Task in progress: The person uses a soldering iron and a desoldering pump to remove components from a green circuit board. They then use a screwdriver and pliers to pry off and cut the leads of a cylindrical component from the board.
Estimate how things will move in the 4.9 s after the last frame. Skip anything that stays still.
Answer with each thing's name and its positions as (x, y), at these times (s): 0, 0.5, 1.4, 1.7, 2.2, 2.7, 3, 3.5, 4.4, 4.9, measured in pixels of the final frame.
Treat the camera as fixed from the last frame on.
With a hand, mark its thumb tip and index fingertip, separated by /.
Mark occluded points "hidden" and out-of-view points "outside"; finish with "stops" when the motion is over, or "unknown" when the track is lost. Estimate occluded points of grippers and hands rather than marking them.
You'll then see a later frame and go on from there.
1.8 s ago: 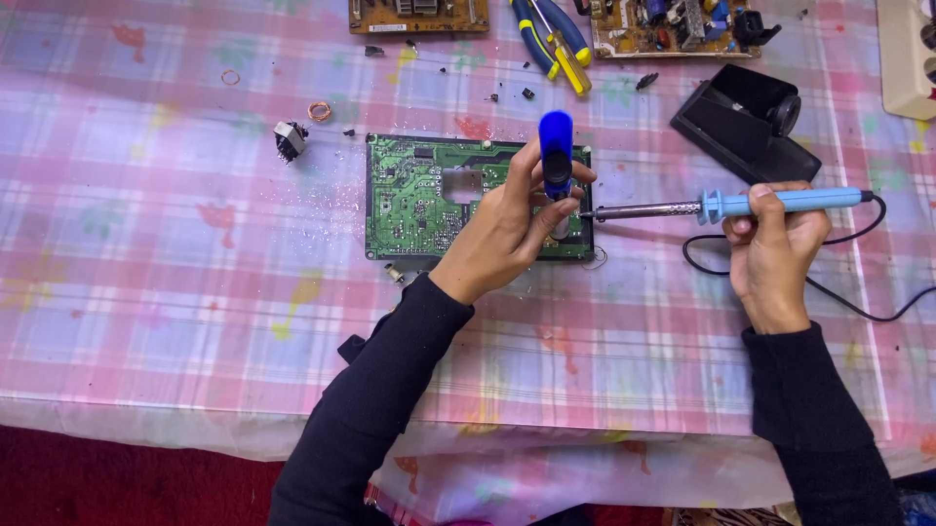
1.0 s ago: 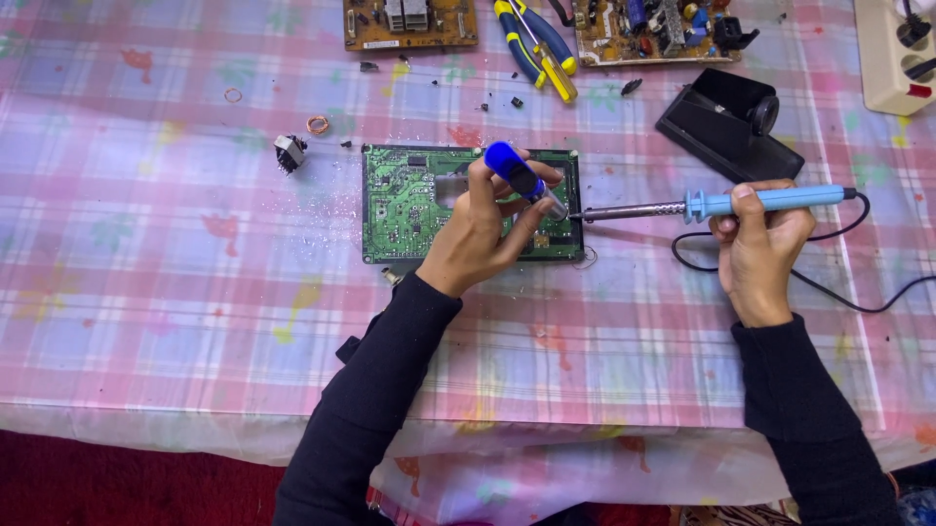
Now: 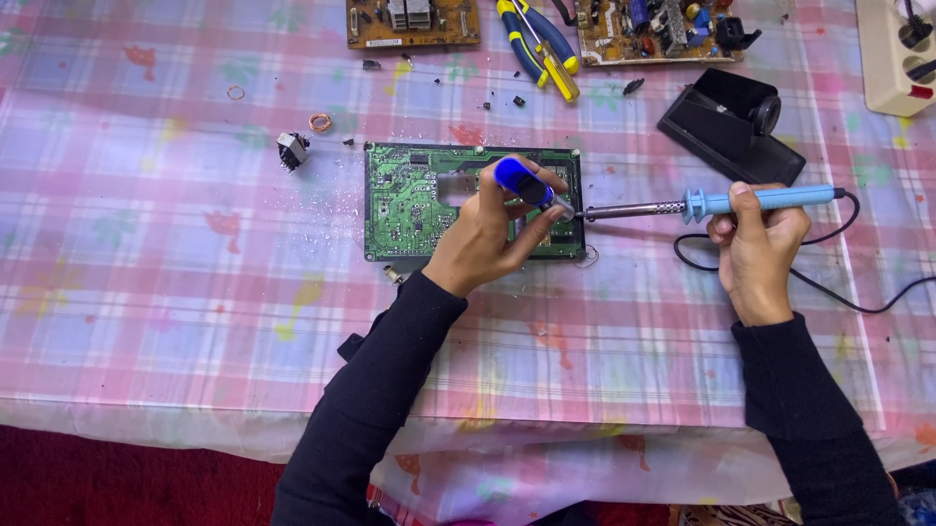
blue and silver desoldering pump: (534, 190) (542, 201) (563, 181) (553, 181) (530, 174) stops
left hand: (557, 215)/(535, 173) (563, 224)/(541, 183) (582, 213)/(569, 167) (574, 210)/(559, 161) (548, 202)/(532, 162) (547, 201)/(532, 161) (546, 200)/(531, 156) (545, 201)/(530, 158) (543, 199)/(527, 147) (544, 197)/(527, 139)
right hand: (736, 182)/(747, 202) (732, 179)/(736, 210) (742, 180)/(741, 205) (740, 179)/(742, 207) (751, 184)/(761, 199) (746, 184)/(757, 200) (746, 186)/(756, 200) (746, 185)/(758, 201) (739, 159)/(751, 186) (743, 172)/(758, 195)

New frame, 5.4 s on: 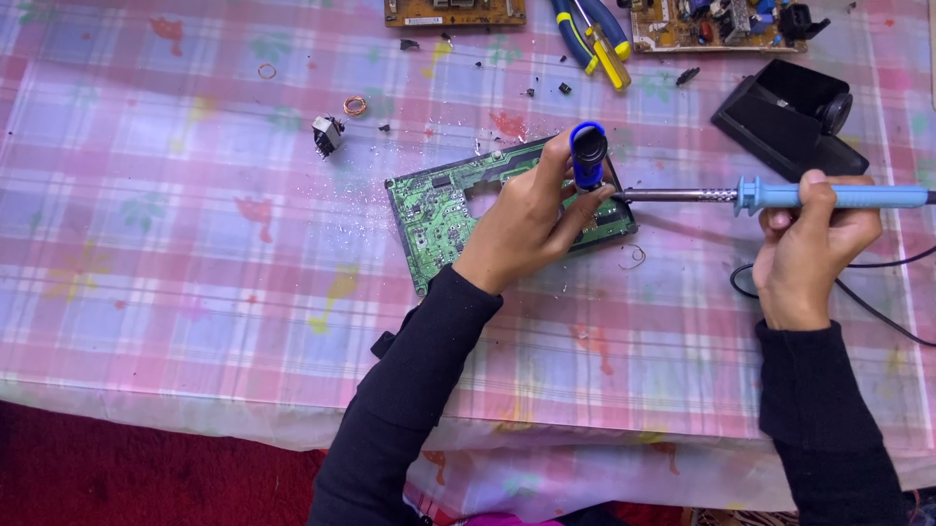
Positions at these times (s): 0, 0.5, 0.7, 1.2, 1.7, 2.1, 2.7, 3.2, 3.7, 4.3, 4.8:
light blue soldering iron: (768, 196) (769, 197) (773, 197) (770, 197) (705, 284) (660, 307) (714, 285) (710, 279) (743, 243) (740, 237) (739, 234)
blue and silver desoldering pump: (588, 167) (587, 167) (587, 167) (587, 166) (587, 166) (587, 165) (564, 154) stops
left hand: (605, 196)/(592, 137) (605, 197)/(588, 138) (603, 198)/(589, 138) (602, 196)/(589, 143) (607, 197)/(590, 135) (606, 195)/(592, 136) (586, 182)/(566, 137) (587, 182)/(569, 141) (582, 180)/(562, 138) (585, 179)/(563, 138) (589, 183)/(567, 143)
right hand: (810, 176)/(823, 203) (811, 179)/(823, 203) (815, 179)/(827, 205) (810, 178)/(825, 206) (716, 303)/(737, 301) (652, 337)/(666, 330) (731, 310)/(756, 302) (739, 296)/(760, 289) (793, 235)/(796, 258) (787, 225)/(788, 248) (783, 225)/(791, 224)

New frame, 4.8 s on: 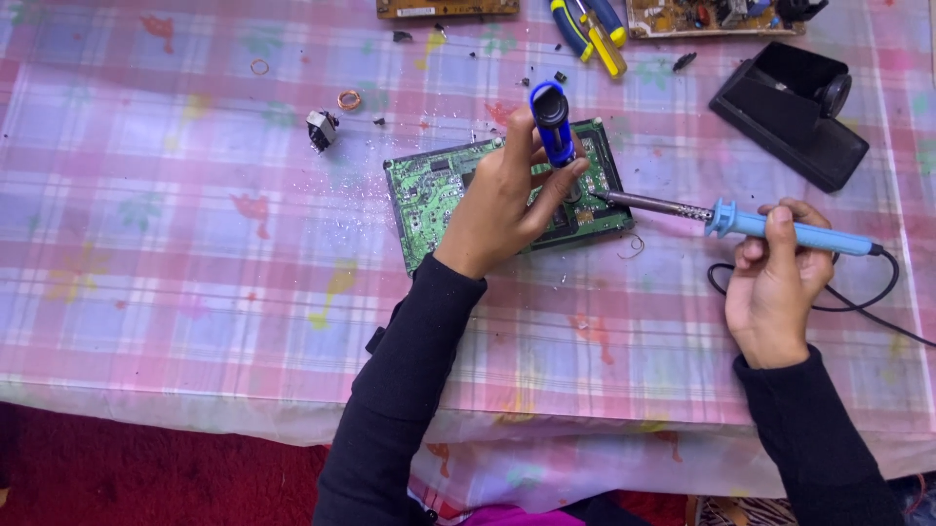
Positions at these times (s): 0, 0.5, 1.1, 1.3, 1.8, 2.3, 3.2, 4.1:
blue and silver desoldering pump: (557, 143) (557, 142) (557, 142) (555, 141) (513, 171) (499, 175) (562, 172) (586, 160)
left hand: (583, 171)/(559, 131) (579, 170)/(558, 134) (579, 169)/(560, 125) (582, 165)/(549, 103) (568, 169)/(531, 158) (572, 178)/(522, 147) (604, 181)/(575, 142) (609, 192)/(592, 150)
right hand: (781, 210)/(790, 209) (771, 216)/(778, 217) (782, 218)/(786, 230) (782, 215)/(780, 226) (780, 223)/(789, 234) (780, 219)/(782, 226) (796, 219)/(797, 230) (804, 216)/(804, 227)

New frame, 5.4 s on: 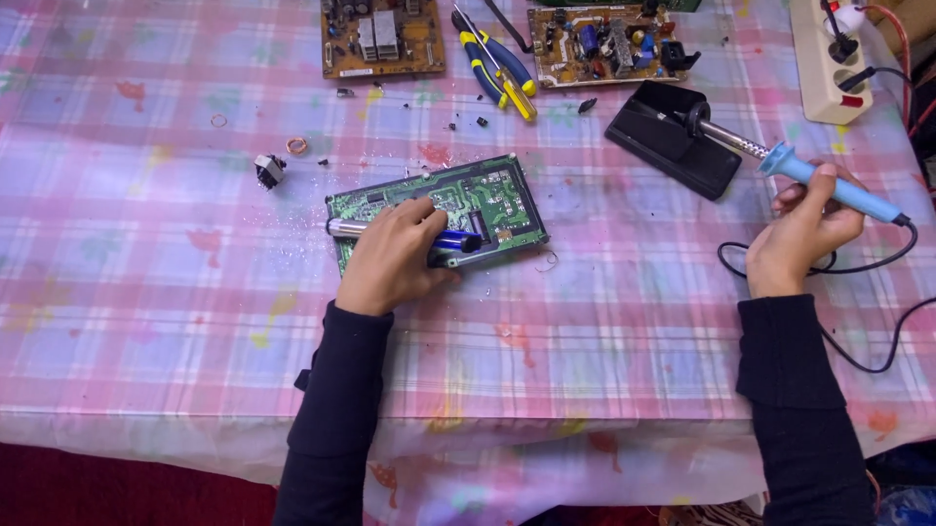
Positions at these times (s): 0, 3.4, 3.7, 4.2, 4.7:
blue and silver desoldering pump: (407, 234) (346, 233) (343, 232) (267, 244) (275, 255)
green and brown circuit board with a square hole: (437, 221) (415, 228) stops
yellow-handled screwdriver: (502, 77) (502, 77) (496, 81) (541, 82) (661, 215)
left hand: (451, 283)/(432, 239) (404, 238)/(389, 209) (392, 231)/(379, 204) (330, 214)/(290, 210) (335, 215)/(290, 219)
right hand: (826, 169)/(817, 174) (566, 32)/(569, 16) (517, 113)/(515, 90) (553, 107)/(545, 82) (669, 221)/(668, 216)

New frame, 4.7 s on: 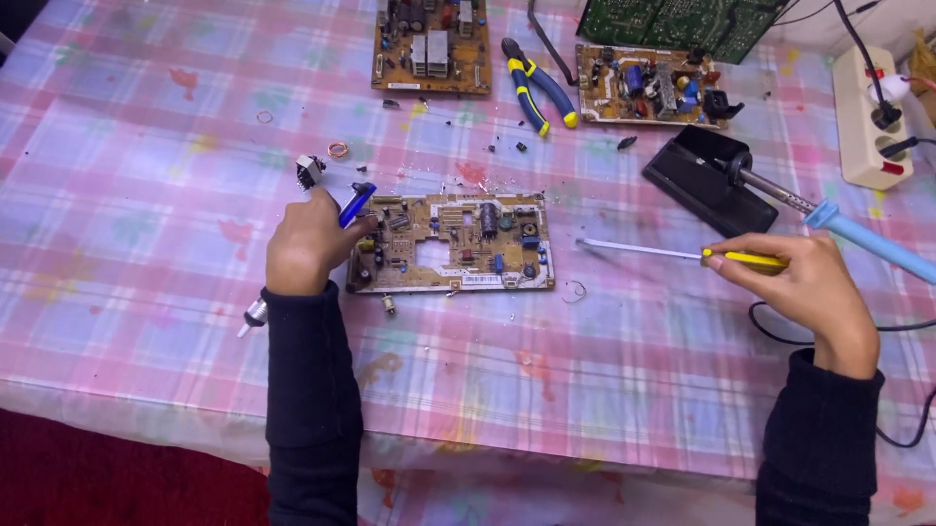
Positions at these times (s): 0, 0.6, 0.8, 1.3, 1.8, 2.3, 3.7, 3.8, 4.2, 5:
blue and silver desoldering pump: (310, 254) (365, 220) (342, 228) (392, 223) (457, 158) (443, 194) (459, 209) (454, 204) (457, 208) (435, 198)
green and brown circuit board with a square hole: (450, 244) (471, 232) (466, 232) (511, 228) (521, 220) (475, 161) (455, 160) (456, 160) (436, 162) (434, 146)
yellow-handled screwdriver: (705, 259) (662, 291) (680, 291) (666, 274) (687, 279) (624, 245) (581, 248) (580, 243) (571, 240) (564, 246)
left hand: (374, 221)/(330, 220) (413, 176)/(366, 147) (392, 181)/(348, 185) (445, 202)/(429, 169) (486, 137)/(472, 137) (478, 184)/(470, 194) (491, 189)/(468, 220) (487, 185)/(469, 219) (485, 188)/(463, 218) (468, 176)/(461, 215)
right hand: (714, 266)/(712, 261) (672, 300)/(664, 290) (691, 301)/(684, 294) (673, 282)/(670, 273) (694, 290)/(686, 283) (629, 258)/(625, 240) (610, 282)/(583, 248) (602, 272)/(578, 240) (595, 270)/(571, 239) (620, 292)/(565, 243)

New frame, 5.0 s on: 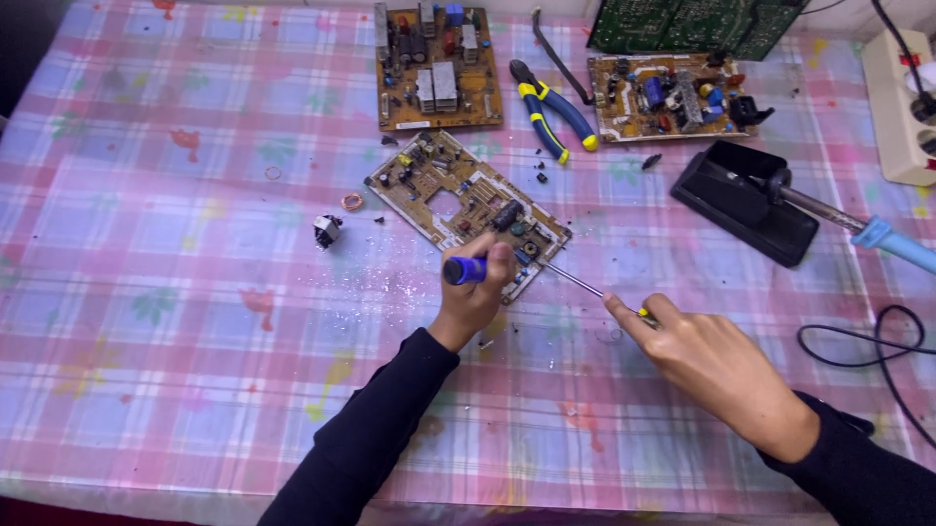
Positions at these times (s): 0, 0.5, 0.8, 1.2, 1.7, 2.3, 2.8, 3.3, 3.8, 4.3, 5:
blue and silver desoldering pump: (472, 269) (476, 274) (462, 260) (468, 265) (454, 249) (461, 252) (458, 255) (455, 247) (443, 247) (446, 246) (456, 246)
green and brown circuit board with a square hole: (467, 213) (468, 216) (469, 217) (473, 215) (468, 215) (469, 213) (456, 217) (459, 215) (455, 224) (458, 225) (451, 229)
yellow-handled screwdriver: (608, 298) (601, 279) (616, 289) (606, 314) (634, 303) (605, 294) (608, 297) (619, 265) (612, 295) (580, 285) (586, 294)
left hand: (507, 246)/(500, 280) (505, 244)/(502, 284) (487, 234)/(499, 275) (497, 234)/(501, 276) (486, 223)/(489, 262) (483, 228)/(495, 265) (481, 227)/(491, 266) (486, 222)/(491, 259) (464, 218)/(479, 255) (467, 219)/(484, 256) (482, 225)/(492, 264)
right hand: (671, 343)/(608, 293) (606, 292)/(607, 300) (642, 319)/(626, 304) (616, 338)/(596, 319) (653, 329)/(636, 298) (625, 319)/(609, 310) (624, 329)/(611, 304) (654, 290)/(618, 256) (622, 322)/(610, 300) (590, 303)/(575, 286) (596, 308)/(579, 291)

